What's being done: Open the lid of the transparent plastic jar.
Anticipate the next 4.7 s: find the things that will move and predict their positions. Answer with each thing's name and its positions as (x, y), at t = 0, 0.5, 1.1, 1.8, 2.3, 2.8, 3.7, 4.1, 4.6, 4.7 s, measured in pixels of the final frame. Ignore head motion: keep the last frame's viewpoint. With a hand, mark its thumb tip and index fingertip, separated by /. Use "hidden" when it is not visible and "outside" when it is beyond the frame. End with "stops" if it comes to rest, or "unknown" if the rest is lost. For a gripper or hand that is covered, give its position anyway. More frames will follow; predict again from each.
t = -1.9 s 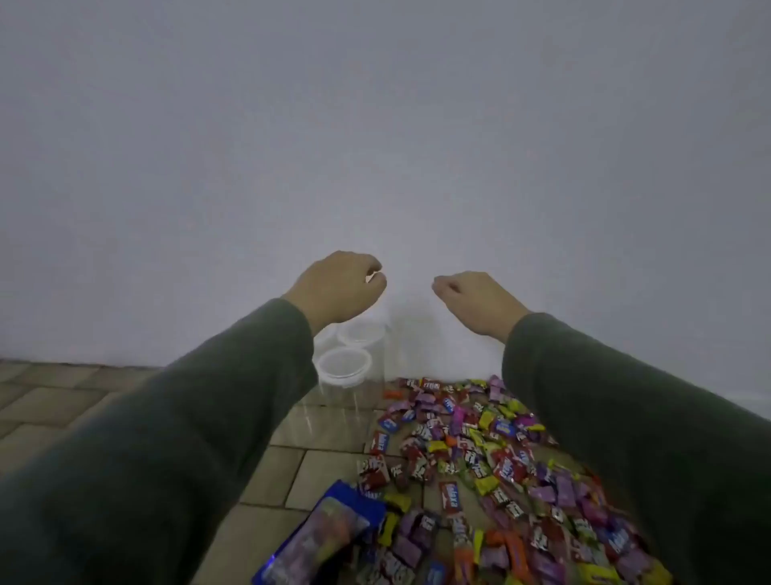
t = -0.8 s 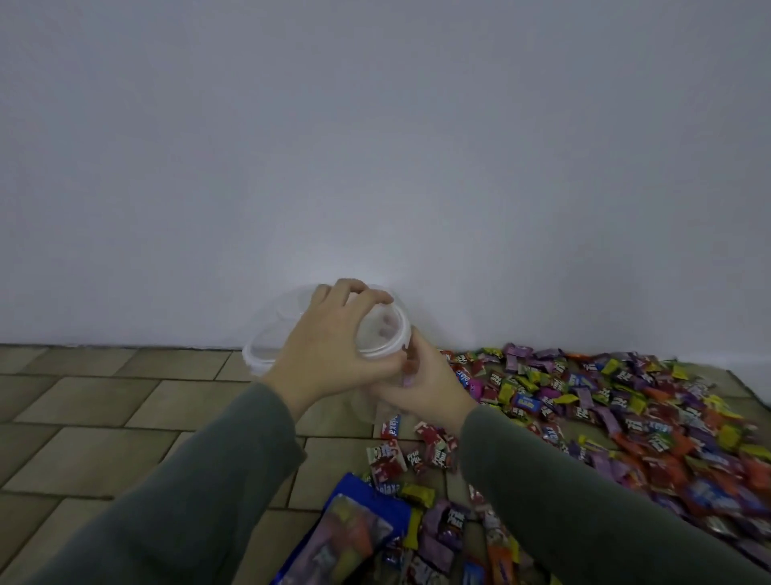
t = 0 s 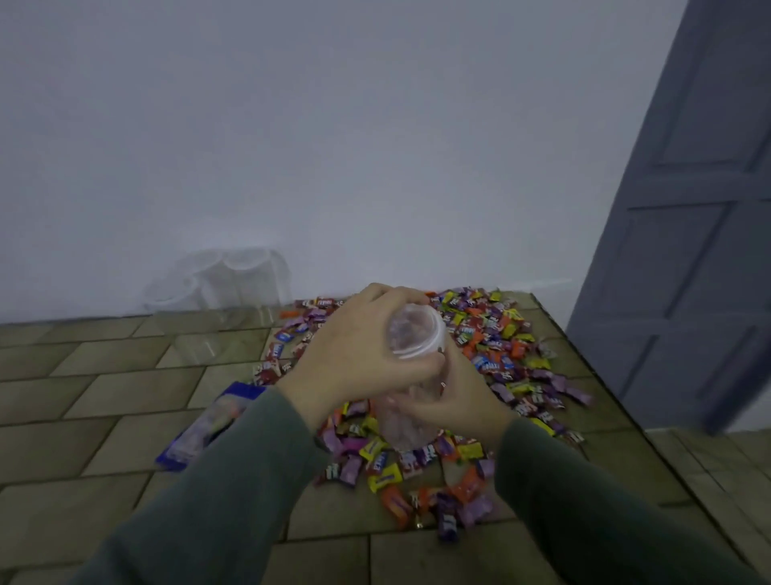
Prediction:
transparent plastic jar: (410, 394) (527, 530) (503, 486) (487, 472) (490, 474) stops
round clear lid with white rim: (407, 330) (515, 448) (497, 435) (484, 423) (496, 416) (498, 430) (495, 430) (504, 439) (390, 433) (380, 491)
left hand: (438, 358)/(434, 302) (555, 471)/(534, 408) (537, 466)/(512, 393) (453, 397)/(453, 421) (581, 458)/(531, 445) (552, 377)/(522, 393) (508, 465)/(499, 417) (515, 472)/(503, 416) (362, 399)/(364, 401) (358, 449)/(358, 452)
right hand: (395, 396)/(405, 322) (484, 516)/(482, 447) (469, 486)/(464, 417) (468, 488)/(458, 418) unknown

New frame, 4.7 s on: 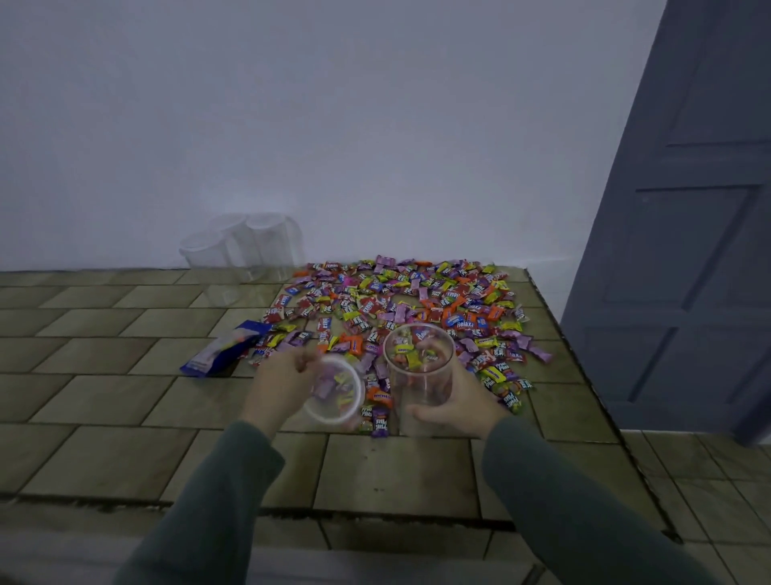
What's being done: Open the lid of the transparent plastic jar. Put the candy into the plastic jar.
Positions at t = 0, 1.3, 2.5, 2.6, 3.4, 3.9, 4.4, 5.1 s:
round clear lid with white rim: (331, 390) (323, 436) stops
handful of wrapped candies: hidden hidden (478, 370) (477, 369) (495, 342) (414, 280) (395, 304) (404, 323)
handful of wrapped candies: hidden (515, 379) (507, 361) (505, 359) (527, 333) (493, 298) (454, 298) (447, 300)
left hand: (321, 360)/(322, 364) (478, 343)/(479, 337) (508, 419)/(493, 390) (503, 421)/(494, 394) (517, 365)/(520, 339) (420, 281)/(412, 265) (411, 296)/(412, 284) (428, 322)/(427, 320)
right hand: (406, 412)/(416, 351) (508, 388)/(504, 366) (491, 355)/(492, 341) (490, 354)/(493, 338) (529, 313)/(513, 317) (499, 271)/(484, 273) (465, 267)/(439, 271) (463, 273)/(437, 273)

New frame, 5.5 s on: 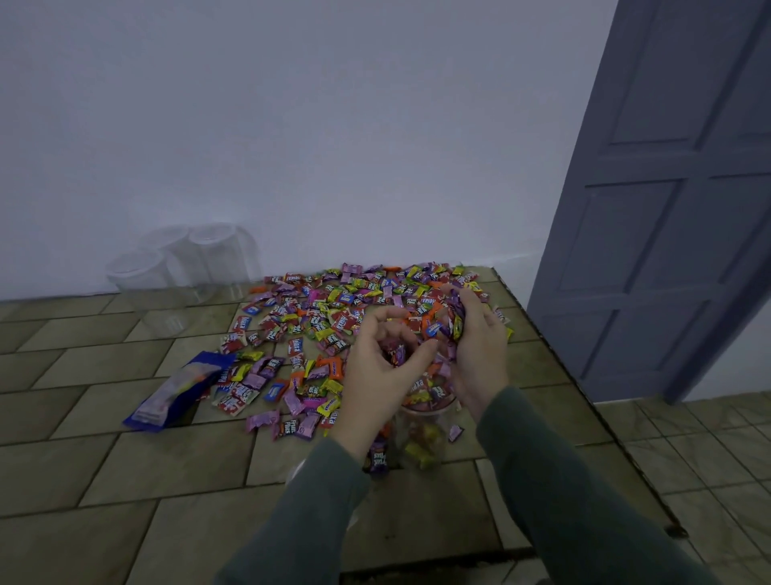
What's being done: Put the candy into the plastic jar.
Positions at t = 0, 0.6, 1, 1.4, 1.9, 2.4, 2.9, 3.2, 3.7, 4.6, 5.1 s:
transparent plastic jar: (423, 420) (423, 420) (419, 413) (421, 412) (421, 413) (404, 399) stops
handful of wrapped candies: (447, 320) (446, 321) (433, 331) (421, 340) hidden hidden hidden hidden hidden hidden hidden
handful of wrapped candies: hidden hidden hidden hidden hidden hidden hidden hidden (483, 316) (461, 319) (451, 316)
handful of wrapped candies: hidden hidden hidden hidden hidden hidden hidden hidden (473, 287) (465, 298) (454, 299)
left hand: (435, 341)/(411, 313) (383, 318)/(416, 314) (366, 334)/(431, 362) (373, 334)/(418, 357) (372, 338)/(429, 365) (379, 322)/(415, 343) (523, 281)/(524, 269) (529, 327)/(520, 311) (527, 323)/(514, 303) (511, 348)/(495, 335) (485, 337)/(477, 322)
right hand: (463, 290)/(436, 291) (460, 288)/(433, 292) (432, 292)/(405, 296) (416, 322)/(403, 320) (435, 349)/(404, 338) (446, 345)/(432, 323) (491, 317)/(484, 309) (515, 304)/(504, 301) (478, 282)/(471, 274) (459, 294)/(453, 287) (440, 293)/(461, 299)

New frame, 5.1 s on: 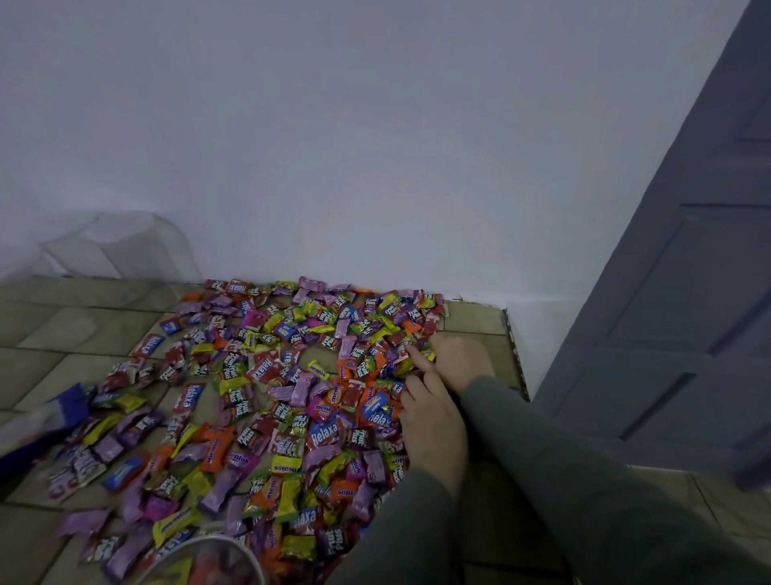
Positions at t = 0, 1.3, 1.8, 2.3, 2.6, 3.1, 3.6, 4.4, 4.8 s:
transparent plastic jar: (205, 567) (205, 567) (205, 567) (205, 567) (205, 567) (205, 567) (205, 567) outside outside
handful of wrapped candies: (410, 392) hidden (155, 467) outside outside outside hidden hidden hidden
handful of wrapped candies: (429, 357) (446, 357) (318, 464) (274, 509) (259, 512) (264, 515) (264, 515) (214, 540) (196, 571)
right hand: (409, 347)/(439, 359) (420, 308)/(406, 345) (303, 391)/(339, 415) (250, 468)/(287, 458) (230, 487)/(293, 463) (242, 479)/(293, 472) (260, 478)/(283, 473) (145, 529)/(235, 554) (131, 546)/(208, 571)

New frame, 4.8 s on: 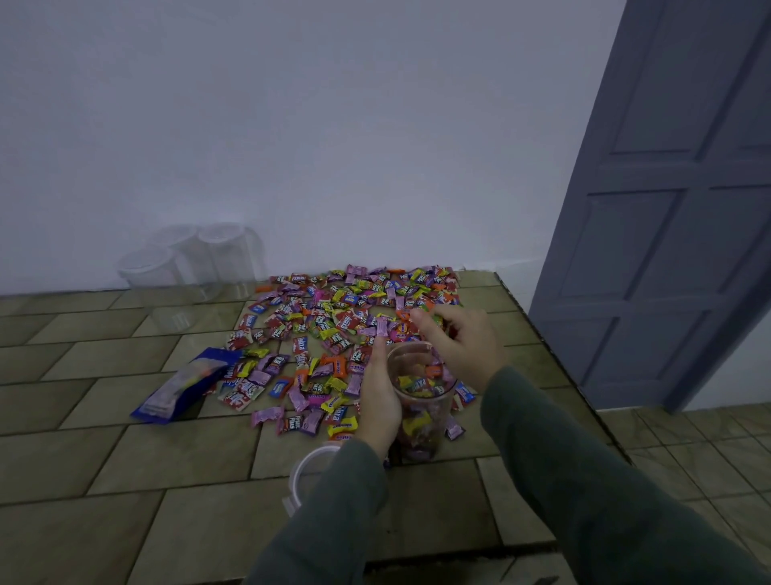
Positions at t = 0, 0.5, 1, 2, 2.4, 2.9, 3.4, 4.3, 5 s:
handful of wrapped candies: (436, 324) (442, 346) (435, 322) hidden hidden hidden hidden hidden hidden
handful of wrapped candies: hidden hidden hidden hidden hidden (280, 275) (267, 280) (278, 298) (297, 276)
blue candy pouch: (186, 385) (186, 385) (186, 385) (186, 385) (186, 385) (186, 385) (166, 385) (160, 398) (160, 398)
left hand: (382, 330)/(423, 350) (379, 336)/(425, 351) (384, 337)/(424, 352) (376, 326)/(391, 332) (318, 320)/(311, 319) (286, 323)/(254, 308) (285, 317)/(260, 301) (270, 321)/(268, 317) (278, 312)/(271, 313)
right hand: (415, 308)/(428, 341) (432, 309)/(425, 335) (424, 327)/(420, 338) (394, 297)/(397, 306) (332, 294)/(339, 295) (292, 298)/(295, 295) (260, 286)/(269, 277) (267, 297)/(277, 296) (288, 273)/(298, 275)

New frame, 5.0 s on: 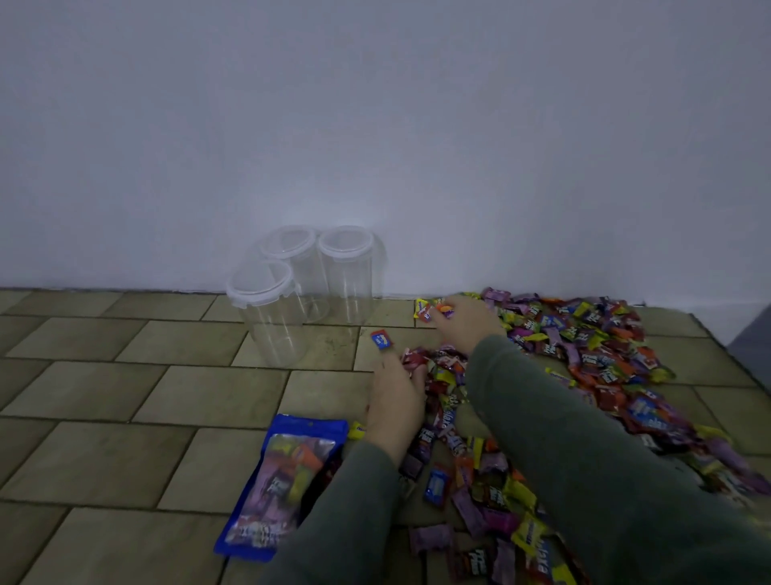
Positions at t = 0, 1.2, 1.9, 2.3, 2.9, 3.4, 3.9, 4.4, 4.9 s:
handful of wrapped candies: (413, 365) (690, 397) outside outside outside hidden hidden hidden hidden
handful of wrapped candies: (443, 310) outside outside outside outside outside outside outside hidden
left hand: (422, 362)/(408, 358) (741, 396)/(681, 379) outside outside outside (682, 471)/(755, 504) (679, 475)/(713, 495) (683, 476)/(723, 505) (648, 463)/(673, 480)
right hand: (433, 307)/(438, 305) outside outside outside outside outside outside/(736, 416) outside/(770, 521) (686, 434)/(659, 417)

